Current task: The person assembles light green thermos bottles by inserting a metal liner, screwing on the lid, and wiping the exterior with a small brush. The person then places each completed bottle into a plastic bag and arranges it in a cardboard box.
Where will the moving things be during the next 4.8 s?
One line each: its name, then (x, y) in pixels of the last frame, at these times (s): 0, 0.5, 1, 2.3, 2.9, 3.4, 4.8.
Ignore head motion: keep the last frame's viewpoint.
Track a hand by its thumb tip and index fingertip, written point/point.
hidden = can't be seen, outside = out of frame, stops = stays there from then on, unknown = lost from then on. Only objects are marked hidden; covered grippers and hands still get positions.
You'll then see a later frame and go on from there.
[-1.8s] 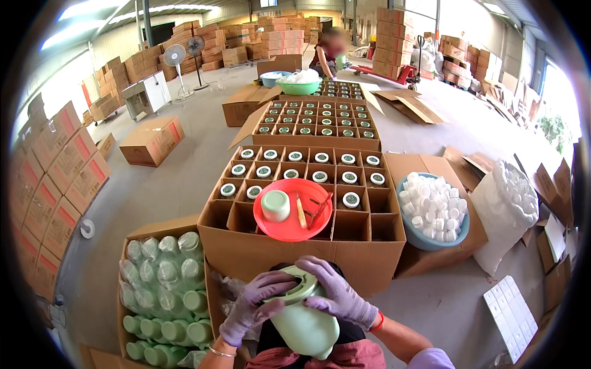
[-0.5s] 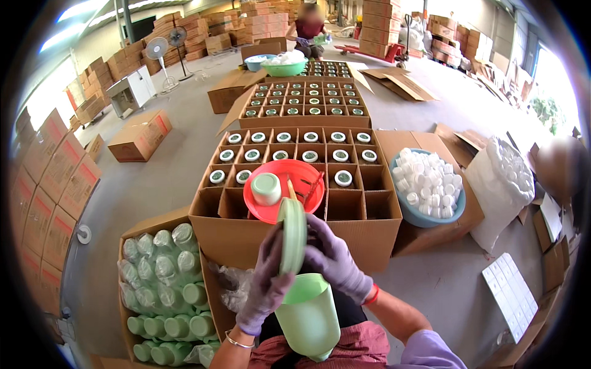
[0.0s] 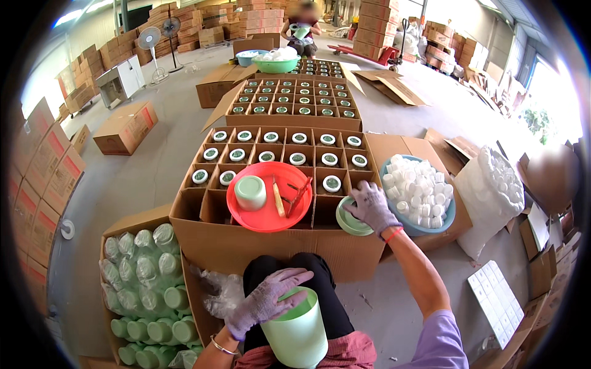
light green thermos body: (295, 330) (295, 326) (294, 337) (294, 329) (275, 338) (303, 304) (261, 326)
shiny silver thermos liner: (331, 184) (338, 176) (289, 232) (233, 266) (214, 305) (207, 283) (267, 309)
left hand: (305, 297)/(312, 273) (302, 288)/(307, 269) (251, 228)/(259, 205) (212, 259)/(237, 241) (232, 308)/(226, 288) (192, 292)/(213, 276) (238, 310)/(245, 300)
right hand: (344, 209)/(352, 196) (340, 169)/(340, 153) (333, 241)/(337, 188) (314, 323)/(321, 284) (317, 358)/(320, 328) (369, 309)/(365, 282) (277, 361)/(242, 308)

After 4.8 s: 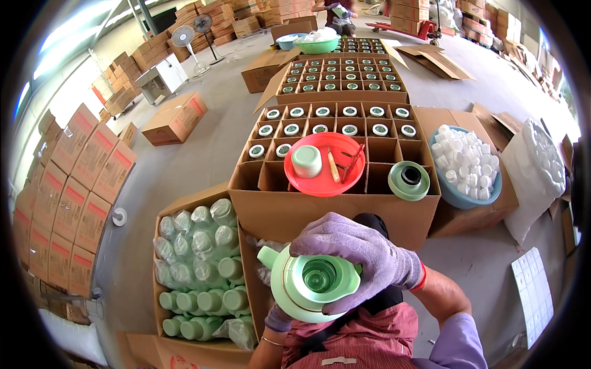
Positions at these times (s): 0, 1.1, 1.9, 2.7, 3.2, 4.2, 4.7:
light green thermos body: (312, 284) (317, 255) (344, 299) (342, 296) (342, 296) (353, 306) (362, 318)
round green thermos base: (409, 180) (409, 180) (403, 180) (350, 208) (334, 212) (376, 288) (397, 312)
shiny silver thermos liner: (319, 275) hidden hidden (341, 281) (341, 281) hidden hidden
left hand: (290, 277)/(298, 268) (270, 248)/(277, 231) (351, 271)/(345, 267) (355, 242)/(342, 197) (339, 240)/(331, 201) (326, 274)/(328, 257) (355, 294)/(361, 293)
right hand: (324, 310)/(297, 250) (353, 301)/(364, 270) (404, 184)/(396, 170) (352, 216)/(348, 194) (339, 221)/(334, 204) (372, 294)/(371, 261) (398, 312)/(389, 285)

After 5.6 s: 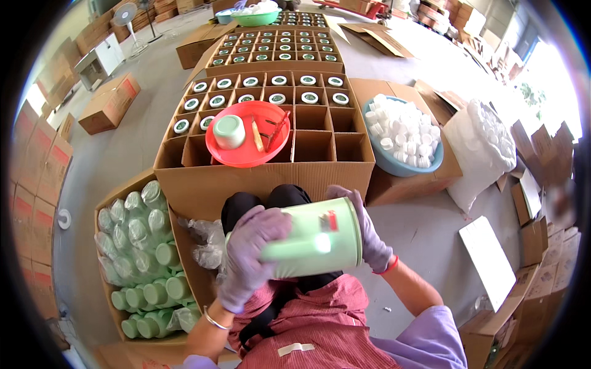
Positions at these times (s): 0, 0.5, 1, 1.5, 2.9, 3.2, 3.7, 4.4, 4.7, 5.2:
light green thermos body: (305, 240) (305, 239) (268, 218) (225, 229) (233, 226) (222, 237) (187, 225) (220, 218) (224, 217) (223, 212)
round green thermos base: (356, 231) (353, 227) (314, 206) (238, 206) (269, 208) (235, 214) hidden hidden hidden hidden
red two-pronged wrench: (277, 130) (277, 130) (277, 130) (273, 134) (286, 196) (268, 137) (274, 136) (280, 124) stops
white plastic stopper: hidden hidden hidden hidden hidden hidden hidden hidden (417, 149) (282, 193)
left hand: (283, 240)/(290, 229) (278, 238)/(281, 221) (239, 221)/(238, 211) (188, 218)/(203, 223) (200, 222)/(198, 214) (192, 241)/(191, 206) (193, 258)/(192, 254) (204, 252)/(212, 242) (208, 252)/(218, 241) (222, 249)/(224, 243)
right hand: (353, 200)/(333, 186) (338, 209)/(324, 185) (310, 187)/(298, 170) (279, 133)/(277, 131) (271, 190)/(281, 201) (272, 138)/(269, 132) (277, 131)/(268, 127) (410, 155)/(416, 143) (411, 152)/(416, 137) (272, 208)/(290, 190)

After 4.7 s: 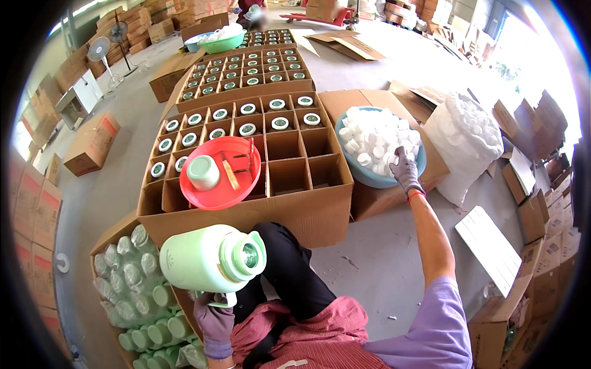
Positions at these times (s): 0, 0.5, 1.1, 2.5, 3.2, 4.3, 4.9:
light green thermos body: (209, 260) (206, 257) (186, 263) (275, 298) (276, 314) stops
light green cup cap: (203, 173) (203, 173) (203, 173) (254, 247) (255, 277) (255, 277) (269, 278)
white plastic stopper: (397, 159) (254, 240) (221, 245) hidden hidden hidden hidden
clear plastic bag: hidden hidden (145, 305) (145, 305) (148, 308) (190, 215) (271, 291)
left hand: (199, 296)/(206, 284) (211, 293)/(211, 286) (196, 298)/(199, 292) (248, 317)/(247, 301) (145, 312)/(146, 315) (180, 244)/(179, 232) (246, 351)/(246, 331)
right hand: (391, 163)/(394, 146) (247, 255)/(261, 236) (216, 250)/(227, 243) (248, 246)/(234, 235) (244, 250)/(237, 240) (236, 202)/(241, 198) (327, 329)/(323, 326)

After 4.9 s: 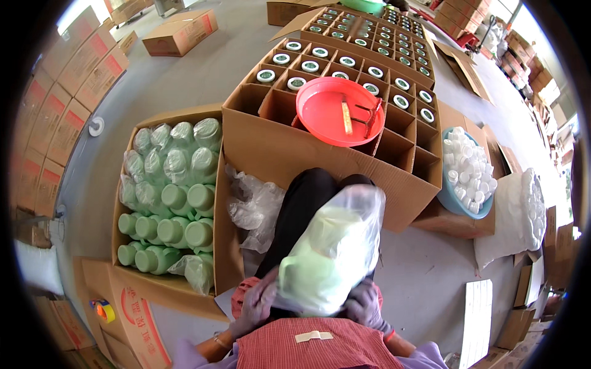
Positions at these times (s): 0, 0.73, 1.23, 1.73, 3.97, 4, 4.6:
light green thermos body: (321, 265) (203, 269) (167, 259) (173, 262) stops
light green cup cap: (336, 231) (159, 257) (162, 246) hidden hidden hidden hidden
clear plastic bag: (334, 244) (189, 273) (160, 253) (173, 262) stops
light green thermos body: (159, 259) (159, 259) (159, 259) (153, 260) (322, 265) (321, 266) (315, 245)
small wooden-handled knife: (346, 116) (346, 116) (346, 116) (346, 116) hidden hidden (407, 186)
left hand: (271, 292)/(279, 272) (199, 294)/(200, 282) (162, 273)/(159, 264) (166, 251)/(167, 248) (326, 258)/(324, 212) (328, 254)/(323, 211) (310, 284)/(331, 204)
right hand: (348, 305)/(348, 301) (270, 284)/(261, 277) (272, 263)/(261, 256) (270, 264)/(265, 259) (341, 114)/(345, 113) (343, 113)/(346, 111) (408, 195)/(400, 187)

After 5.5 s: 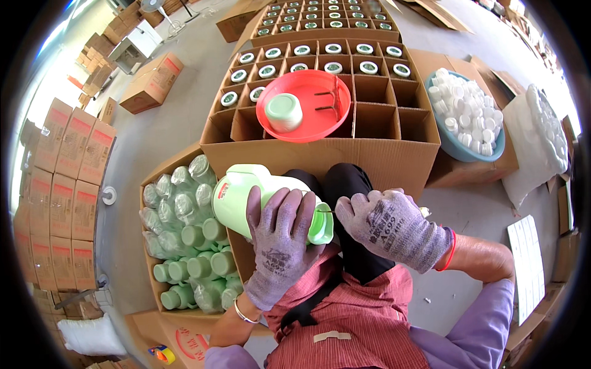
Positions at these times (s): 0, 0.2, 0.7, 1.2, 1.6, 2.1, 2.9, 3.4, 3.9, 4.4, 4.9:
light green thermos body: (263, 203) (265, 202) (264, 204) (261, 207) (257, 204) (257, 201) (292, 177) (327, 257) stops
small wooden-handled knife: (369, 211) (373, 218) (364, 261) (322, 286) (310, 287) (329, 276) (315, 165) (306, 112) stops
round green thermos base: hidden hidden hidden hidden hidden hidden (332, 113) (326, 217) (315, 194) (333, 172) (397, 129)
left hand: (320, 234)/(313, 196) (324, 231)/(315, 198) (312, 236)/(300, 223) (302, 237)/(269, 224) (292, 236)/(249, 224) (295, 230)/(264, 215) (232, 247)/(246, 221) (246, 220)/(271, 212) (316, 235)/(313, 189) (334, 218)/(334, 168) (342, 221)/(355, 197)
right hand: (356, 219)/(358, 210) (357, 219)/(361, 211) (328, 247)/(335, 260) (297, 265)/(286, 276) (289, 249)/(275, 263) (287, 260)/(295, 259) (329, 147)/(327, 123) (370, 206)/(371, 193) (337, 214)/(333, 182) (339, 174)/(331, 144) (384, 85)/(394, 82)

